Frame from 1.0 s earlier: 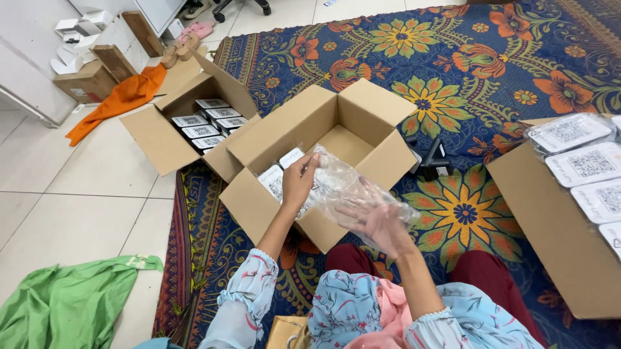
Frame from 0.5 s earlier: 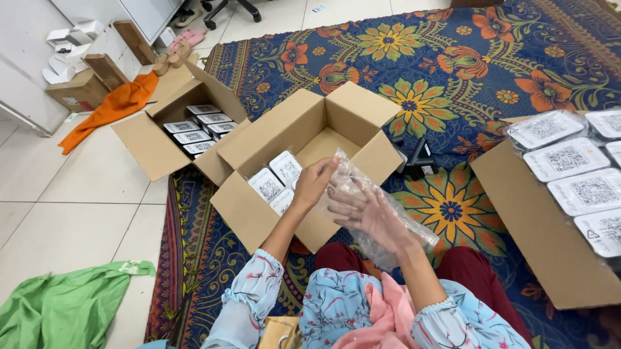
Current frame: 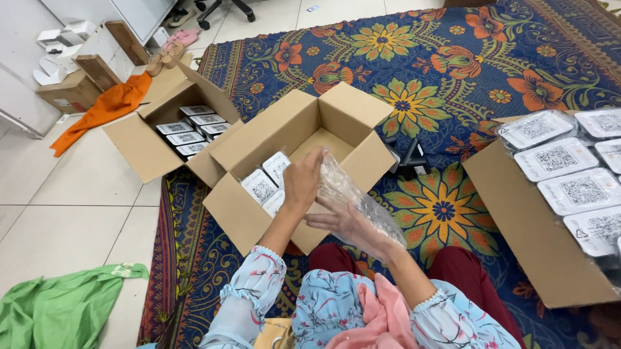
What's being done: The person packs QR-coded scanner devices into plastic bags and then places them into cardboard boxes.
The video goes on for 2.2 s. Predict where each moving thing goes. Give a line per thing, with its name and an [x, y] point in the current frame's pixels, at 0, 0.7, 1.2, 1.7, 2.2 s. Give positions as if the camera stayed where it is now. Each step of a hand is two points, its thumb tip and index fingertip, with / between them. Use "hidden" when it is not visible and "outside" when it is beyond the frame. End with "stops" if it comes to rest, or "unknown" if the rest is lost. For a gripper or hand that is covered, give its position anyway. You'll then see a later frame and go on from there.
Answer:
clear plastic bag: [355, 202] [334, 185] [311, 222] [324, 212] [322, 210]
left hand: [323, 156]/[324, 150] [343, 172]/[317, 151] [353, 208]/[339, 193] [367, 197]/[350, 193] [367, 198]/[346, 188]
right hand: [350, 199]/[314, 200] [389, 172]/[366, 163] [380, 188]/[370, 175] [387, 204]/[390, 179] [370, 212]/[378, 175]

